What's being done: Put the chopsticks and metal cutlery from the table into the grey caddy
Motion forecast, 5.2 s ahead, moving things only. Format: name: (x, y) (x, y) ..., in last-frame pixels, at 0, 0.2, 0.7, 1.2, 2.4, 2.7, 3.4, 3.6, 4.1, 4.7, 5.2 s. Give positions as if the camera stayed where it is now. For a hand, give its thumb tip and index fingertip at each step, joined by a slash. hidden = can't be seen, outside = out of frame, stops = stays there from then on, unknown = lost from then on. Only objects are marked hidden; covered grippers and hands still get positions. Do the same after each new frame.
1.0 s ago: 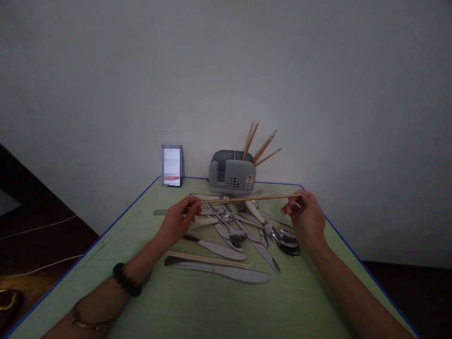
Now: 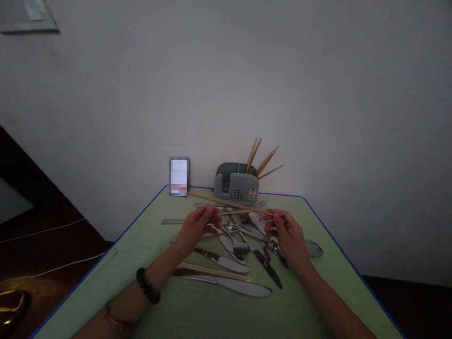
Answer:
brown wooden chopstick: (240, 210) (224, 180) (220, 165) (247, 145) (301, 147) (269, 160) (250, 165) stops
pair of pale chopsticks: (219, 201) (219, 201) (219, 201) (219, 201) (241, 204) (241, 206) (237, 210) (237, 215) (233, 211) (238, 216) (237, 219)
long steel spoon: (231, 238) (231, 238) (231, 238) (231, 238) (231, 238) (231, 238) (231, 238) (231, 238) (231, 238) (226, 245) (225, 249)
left hand: (215, 210)/(218, 212) (218, 179)/(218, 180) (226, 165)/(227, 170) (232, 176)/(232, 178) (223, 202)/(222, 209) (224, 207)/(223, 212) (221, 219)/(222, 212) (219, 219)/(220, 216) (217, 215)/(218, 215) (225, 241)/(230, 228) (222, 240)/(223, 236)
right hand: (272, 212)/(268, 212) (270, 188)/(265, 191) (247, 184)/(248, 194) (258, 170)/(255, 173) (306, 142)/(299, 149) (269, 162)/(266, 158) (253, 214)/(251, 210) (256, 227)/(250, 212) (253, 208)/(249, 205) (254, 241)/(255, 221) (279, 236)/(276, 231)

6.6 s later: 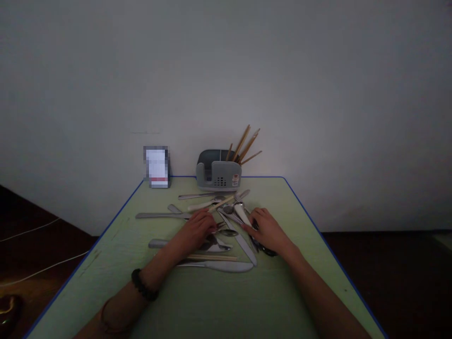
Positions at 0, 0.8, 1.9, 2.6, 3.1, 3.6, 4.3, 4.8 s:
pair of pale chopsticks: (201, 257) (201, 257) (201, 257) (201, 257) (201, 257) (208, 264) (205, 255) (205, 255)
large steel table knife: (210, 265) (210, 265) (210, 265) (210, 265) (210, 265) (212, 275) (204, 269) (204, 269)
steel table knife: (194, 246) (194, 246) (194, 246) (194, 246) (194, 246) (206, 256) (202, 245) (198, 246)
long steel spoon: (215, 233) (165, 205) (164, 219) stops
white-handled spoon: (245, 218) (256, 207) (252, 209) stops
left hand: (213, 226)/(214, 228) (172, 203)/(172, 192) (200, 225)/(205, 208) (201, 227)/(206, 221) (207, 237)/(208, 236) (206, 261)/(202, 251) (206, 234)/(211, 229) (210, 239)/(210, 230)
right hand: (244, 224)/(250, 225) (256, 209)/(257, 203) (237, 237)/(234, 217) (245, 220)/(236, 218) (242, 229)/(236, 219) (228, 271)/(220, 240) (232, 241)/(232, 239) (240, 229)/(233, 222)

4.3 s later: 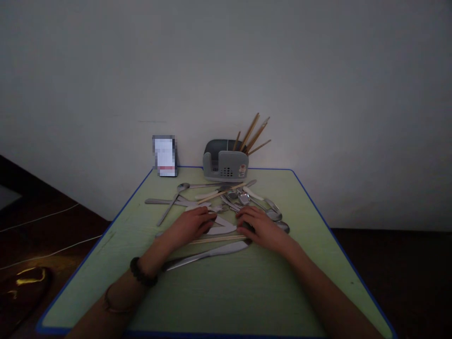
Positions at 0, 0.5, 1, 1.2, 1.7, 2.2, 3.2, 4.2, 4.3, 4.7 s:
left hand: (212, 222)/(217, 217) (216, 226)/(217, 218) (208, 212)/(211, 204) (207, 213)/(210, 200) (208, 214)/(211, 208) (209, 214)/(210, 206) (209, 207)/(211, 201) (197, 196)/(202, 199) (196, 195)/(201, 198) (191, 193)/(191, 193)
right hand: (238, 229)/(238, 227) (246, 218)/(239, 211) (247, 221)/(245, 218) (246, 223)/(244, 220) (245, 222)/(242, 217) (245, 222)/(242, 217) (245, 222)/(242, 217) (255, 199)/(253, 200) stops

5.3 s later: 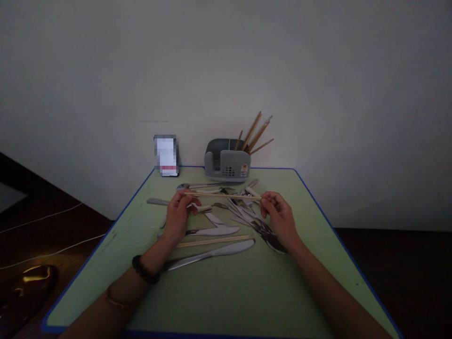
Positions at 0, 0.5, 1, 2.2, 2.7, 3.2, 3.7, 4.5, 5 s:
pair of pale chopsticks: (222, 196) (222, 195) (224, 198) (239, 186) (256, 197) (258, 205) (255, 204) (252, 206) (255, 203)
left hand: (192, 195)/(191, 194) (194, 194)/(192, 195) (197, 195)/(197, 198) (207, 199)/(207, 200) (212, 206)/(208, 210) (218, 217)/(213, 218) (221, 222)/(218, 223) (222, 224)/(218, 223) (221, 219)/(216, 220)
right hand: (262, 198)/(263, 198) (262, 199)/(262, 198) (254, 203)/(252, 206) (247, 207)/(246, 212) (243, 211)/(244, 215) (245, 211)/(244, 212) (245, 210)/(243, 211) (245, 209)/(243, 213) (256, 199)/(255, 204)

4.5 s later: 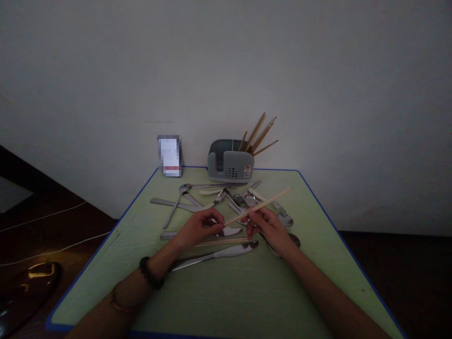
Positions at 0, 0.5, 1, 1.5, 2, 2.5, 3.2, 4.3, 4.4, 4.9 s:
pair of pale chopsticks: (256, 208) (259, 205) (297, 154) (224, 170) (278, 134) hidden hidden hidden hidden hidden
pair of pale chopsticks: (215, 242) (215, 242) (215, 242) (215, 242) (215, 242) (215, 242) (215, 242) (208, 238) (209, 237) (220, 221)
large steel table knife: (215, 254) (215, 254) (215, 254) (215, 254) (215, 254) (215, 254) (215, 254) (205, 254) (206, 251) (204, 245)
white-handled spoon: (262, 199) (262, 199) (262, 199) (262, 199) (262, 199) (262, 199) (262, 199) (261, 196) (259, 198) (253, 206)
left hand: (225, 225)/(221, 224) (225, 221)/(220, 222) (215, 210)/(213, 212) (210, 201)/(216, 200) (217, 210)/(222, 204) (217, 212)/(221, 212) (218, 216)/(222, 212) (223, 244)/(229, 217) (223, 239)/(230, 218) (220, 219)/(227, 212)
right hand: (248, 211)/(247, 215) (260, 201)/(259, 206) (274, 156)/(274, 159) (213, 171)/(217, 176) (278, 128)/(273, 135) (247, 156)/(247, 143) (235, 220)/(231, 204) (252, 217)/(257, 200) (252, 216)/(255, 201) (251, 215)/(250, 204)

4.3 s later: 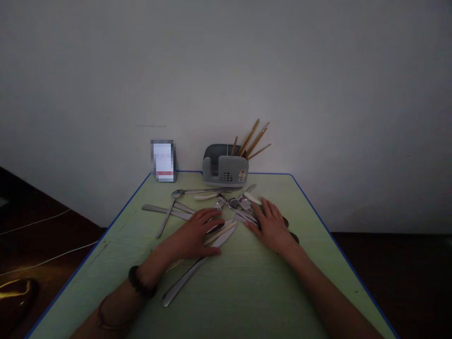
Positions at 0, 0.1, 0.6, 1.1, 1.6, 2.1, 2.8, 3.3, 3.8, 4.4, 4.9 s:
pair of pale chopsticks: (203, 245) (204, 244) (215, 227) (216, 232) (218, 227) (228, 222) (239, 205) (226, 203) (228, 208) (227, 204) (227, 205)
large steel table knife: (200, 263) (201, 259) (199, 253) (198, 247) hidden hidden hidden (199, 246) stops
white-handled spoon: (256, 201) (254, 202) (248, 211) (246, 206) (246, 209) (252, 201) stops
left hand: (218, 251)/(225, 222) (218, 245)/(225, 223) (215, 225)/(222, 217) (213, 222)/(216, 216) (214, 222)/(218, 217) (219, 229)/(222, 222) (210, 214)/(215, 211) (196, 203)/(199, 203) (198, 205)/(198, 219) (200, 205)/(202, 204) (199, 205)/(199, 204)
right hand: (247, 222)/(252, 204) (247, 221)/(250, 205) (247, 220)/(245, 209) (251, 212)/(246, 207) (249, 216)/(244, 206) (245, 218)/(240, 216) (273, 197)/(272, 198) (260, 205)/(260, 206) (263, 201)/(263, 216) (264, 200)/(261, 207) (258, 205)/(257, 205)

